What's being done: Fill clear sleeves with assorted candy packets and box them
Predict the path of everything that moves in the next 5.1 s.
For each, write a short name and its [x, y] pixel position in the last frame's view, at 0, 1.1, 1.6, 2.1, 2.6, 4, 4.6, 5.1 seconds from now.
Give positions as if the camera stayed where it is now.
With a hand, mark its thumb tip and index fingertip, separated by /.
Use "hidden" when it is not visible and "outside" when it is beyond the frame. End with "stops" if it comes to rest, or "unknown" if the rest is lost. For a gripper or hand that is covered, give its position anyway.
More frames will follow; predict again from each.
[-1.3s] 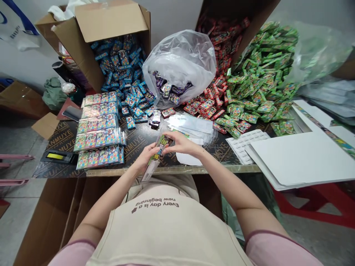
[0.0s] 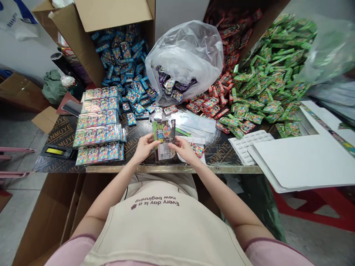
green and black printed candy package: [164, 138] [165, 152] [165, 152] [150, 148] [148, 148] [156, 142] [153, 145] [154, 146]
blue candy packet: hidden hidden hidden [130, 118] [135, 130] [169, 139] hidden hidden
purple candy packet: hidden hidden hidden hidden hidden hidden [157, 114] [164, 133]
left hand: [162, 142]/[161, 137] [165, 139]/[163, 138] [163, 144]/[166, 143] [135, 145]/[135, 143] [136, 139]/[139, 139] [159, 152]/[157, 127] [162, 150]/[157, 134] [164, 134]/[160, 139]
right hand: [167, 143]/[166, 138] [171, 139]/[169, 139] [176, 144]/[172, 143] [134, 125]/[130, 115] [138, 139]/[128, 121] [171, 149]/[175, 130] [154, 122]/[156, 103] [173, 137]/[171, 127]

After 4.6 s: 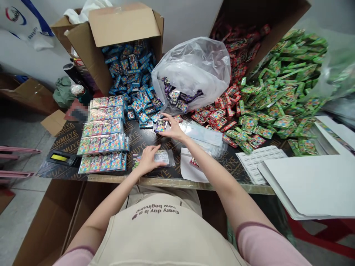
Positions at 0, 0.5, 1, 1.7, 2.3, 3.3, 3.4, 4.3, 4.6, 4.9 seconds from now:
green and black printed candy package: [156, 158] [158, 162] [158, 165] [158, 161] [161, 161] [149, 160] [149, 160] [159, 160] [164, 156] [162, 158]
purple candy packet: [161, 126] [168, 147] [166, 151] [179, 153] hidden hidden hidden hidden hidden hidden
red candy packet: hidden hidden hidden hidden hidden [165, 140] [162, 148] [175, 158] [177, 153] hidden
left hand: [166, 162]/[161, 145] [168, 148]/[163, 152] [165, 149]/[159, 146] [159, 171]/[161, 148] [163, 168]/[158, 143] [163, 143]/[163, 139] [162, 142]/[161, 147] [160, 168]/[159, 144] [164, 164]/[160, 141] [163, 165]/[163, 145]
right hand: [158, 133]/[160, 115] [177, 152]/[176, 140] [166, 164]/[171, 149] [177, 161]/[180, 146] [177, 163]/[181, 147] [172, 131]/[164, 141] [170, 138]/[161, 149] [176, 166]/[176, 148] [174, 163]/[179, 144] [224, 140]/[239, 129]

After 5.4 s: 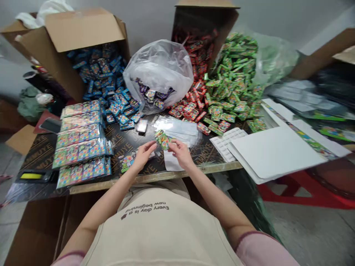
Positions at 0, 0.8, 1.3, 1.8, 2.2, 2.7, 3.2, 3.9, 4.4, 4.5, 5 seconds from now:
green and black printed candy package: [131, 160] [141, 153] [138, 145] [146, 158] [145, 156] [148, 157] stops
green candy packet: [163, 139] [158, 147] hidden hidden hidden hidden hidden hidden hidden hidden hidden
left hand: [156, 145]/[156, 145] [143, 164]/[142, 143] [136, 140]/[135, 137] [137, 140]/[140, 141] [138, 140]/[138, 136] [145, 142]/[143, 140] [146, 142]/[142, 144] [146, 145]/[151, 145] [146, 145]/[151, 145] [146, 145]/[151, 145] [147, 145]/[145, 147]
right hand: [169, 142]/[168, 141] [157, 157]/[156, 140] [148, 127]/[154, 118] [147, 137]/[153, 127] [152, 138]/[151, 133] [151, 140]/[152, 139] [149, 141]/[151, 142] [177, 143]/[176, 144] [178, 144]/[176, 143] [178, 144]/[176, 145] [164, 135]/[166, 136]

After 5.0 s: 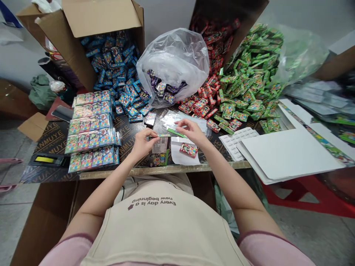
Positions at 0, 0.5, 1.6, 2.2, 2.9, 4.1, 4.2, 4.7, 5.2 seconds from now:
green and black printed candy package: [160, 151] [157, 152] [150, 146] [157, 144] [153, 152] [111, 155] [90, 161] [94, 161] [90, 159]
left hand: [159, 138]/[157, 139] [161, 140]/[158, 139] [144, 156]/[157, 142] [162, 139]/[157, 125] [154, 139]/[153, 139] [113, 165]/[110, 152] [107, 166]/[107, 154] [112, 166]/[112, 156] [119, 163]/[120, 156]
right hand: [176, 128]/[178, 130] [157, 138]/[161, 137] [181, 139]/[178, 139] [169, 133]/[169, 127] [155, 133]/[160, 134] [188, 130]/[188, 129] [196, 134]/[196, 131] [214, 128]/[213, 122] [193, 132]/[194, 123]

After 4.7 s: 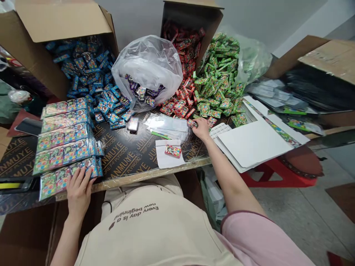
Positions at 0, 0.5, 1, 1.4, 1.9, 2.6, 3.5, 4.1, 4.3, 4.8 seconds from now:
clear plastic sleeve: hidden hidden [128, 132] [137, 150] hidden hidden hidden hidden hidden hidden
green and black printed candy package: hidden hidden hidden hidden [139, 140] [136, 156] [136, 154] [136, 143] [144, 151] [141, 154]
left hand: [94, 179]/[92, 169] [100, 175]/[100, 168] [137, 141]/[135, 131] [131, 147]/[148, 149] [141, 153]/[129, 135] [139, 165]/[146, 146] [135, 147]/[128, 160] [135, 145]/[134, 141] [143, 148]/[142, 145] [136, 138]/[138, 133]
right hand: [193, 127]/[192, 121] [176, 132]/[176, 124] [141, 154]/[134, 143] [140, 138]/[141, 127] [147, 133]/[152, 123] [141, 151]/[142, 150] [136, 143]/[137, 143] [141, 150]/[141, 144] [148, 130]/[144, 133] [146, 134]/[144, 134]

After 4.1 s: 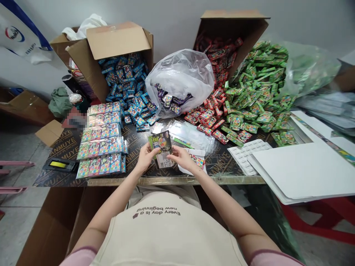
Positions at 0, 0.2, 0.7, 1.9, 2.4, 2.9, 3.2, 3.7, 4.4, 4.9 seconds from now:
green and black printed candy package: [161, 147] [168, 156] [166, 158] [167, 162] [167, 165] [169, 167] [169, 165] [156, 158] [153, 165] [151, 163]
blue candy packet: hidden hidden hidden hidden hidden hidden hidden hidden [157, 140] [173, 146]
left hand: [161, 149]/[160, 144] [168, 153]/[166, 150] [164, 142]/[165, 138] [165, 149]/[164, 148] [165, 158]/[166, 157] [164, 156]/[164, 158] [163, 160]/[166, 157] [149, 150]/[149, 144] [147, 154]/[141, 145] [165, 162]/[163, 146]
right hand: [165, 154]/[165, 148] [176, 136]/[170, 138] [173, 140]/[170, 139] [169, 150]/[169, 149] [177, 157]/[174, 153] [175, 155]/[174, 154] [179, 158]/[174, 156] [146, 123]/[144, 123] [163, 139]/[156, 131] [171, 153]/[174, 136]

